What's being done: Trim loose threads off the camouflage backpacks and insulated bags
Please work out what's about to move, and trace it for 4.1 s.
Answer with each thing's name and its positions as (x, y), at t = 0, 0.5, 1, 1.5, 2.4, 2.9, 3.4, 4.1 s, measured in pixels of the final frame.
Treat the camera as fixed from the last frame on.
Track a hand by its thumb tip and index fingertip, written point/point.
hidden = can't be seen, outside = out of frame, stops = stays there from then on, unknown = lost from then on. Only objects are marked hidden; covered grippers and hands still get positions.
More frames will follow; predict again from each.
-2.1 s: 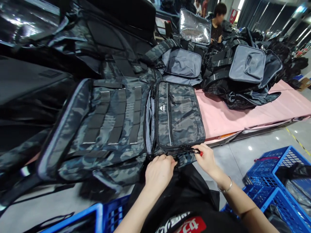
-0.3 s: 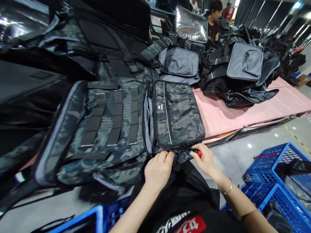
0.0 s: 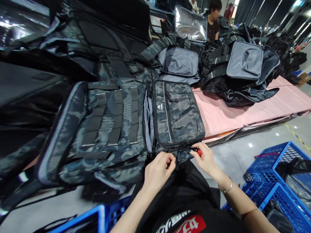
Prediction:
camouflage backpack: (129, 129) (129, 129) (128, 130) (129, 129) (129, 127) (131, 126) (131, 126) (133, 125)
red-handled thread snips: (196, 151) (196, 150) (190, 152) (186, 154) (198, 147) (198, 148) (197, 149) (206, 148)
left hand: (171, 158)/(172, 160) (173, 153)/(173, 156) (172, 157)/(172, 155) (172, 157)/(173, 157) (182, 152)/(186, 151) (179, 154)/(178, 155) (182, 151)/(184, 151) (180, 167)/(181, 171)
right hand: (193, 151)/(192, 148) (193, 152)/(192, 149) (189, 153)/(187, 151) (185, 155)/(183, 152) (197, 148)/(195, 144) (197, 150)/(195, 147) (196, 150)/(194, 147) (203, 149)/(202, 146)

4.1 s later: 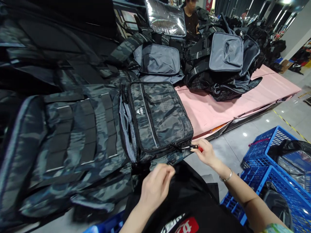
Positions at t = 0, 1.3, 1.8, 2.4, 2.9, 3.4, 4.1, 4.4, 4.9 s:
camouflage backpack: (106, 137) (77, 155) (29, 112) (61, 103) (65, 102) (63, 102) (55, 114) (35, 111) (87, 119)
red-handled thread snips: (196, 147) (190, 140) (167, 92) (171, 95) (161, 97) (163, 93) (185, 105) (180, 112) (183, 119)
left hand: (169, 172)/(171, 176) (100, 197)/(93, 189) (47, 190)/(46, 176) (81, 85)/(99, 82) (80, 97)/(79, 83) (97, 81)/(105, 83) (112, 85)/(118, 88) (142, 130)/(150, 126) (25, 208)/(4, 209)
right hand: (192, 149)/(191, 146) (177, 135)/(183, 141) (154, 62)/(150, 72) (162, 67)/(169, 80) (160, 94)/(150, 86) (158, 93)/(153, 92) (173, 101)/(172, 95) (171, 111)/(167, 103) (172, 118)/(171, 110)

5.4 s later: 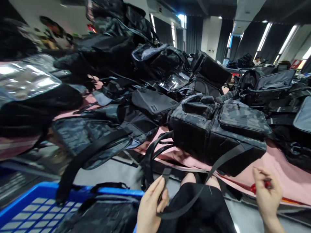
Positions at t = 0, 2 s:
camouflage backpack: (214, 133) (204, 135)
red-handled thread snips: (261, 186) (243, 199)
left hand: (166, 179)/(167, 179) (200, 180)/(203, 184)
right hand: (253, 171)/(254, 168) (240, 189)/(240, 186)

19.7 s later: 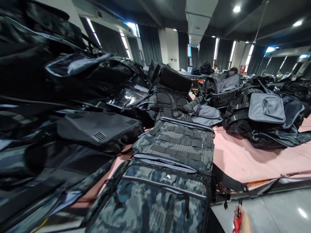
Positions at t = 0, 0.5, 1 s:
camouflage backpack: (165, 175) (165, 182) (162, 179)
red-handled thread snips: (238, 217) (223, 191) (200, 178)
right hand: (238, 204)/(238, 209) (216, 186)/(213, 186) (182, 173)/(177, 172)

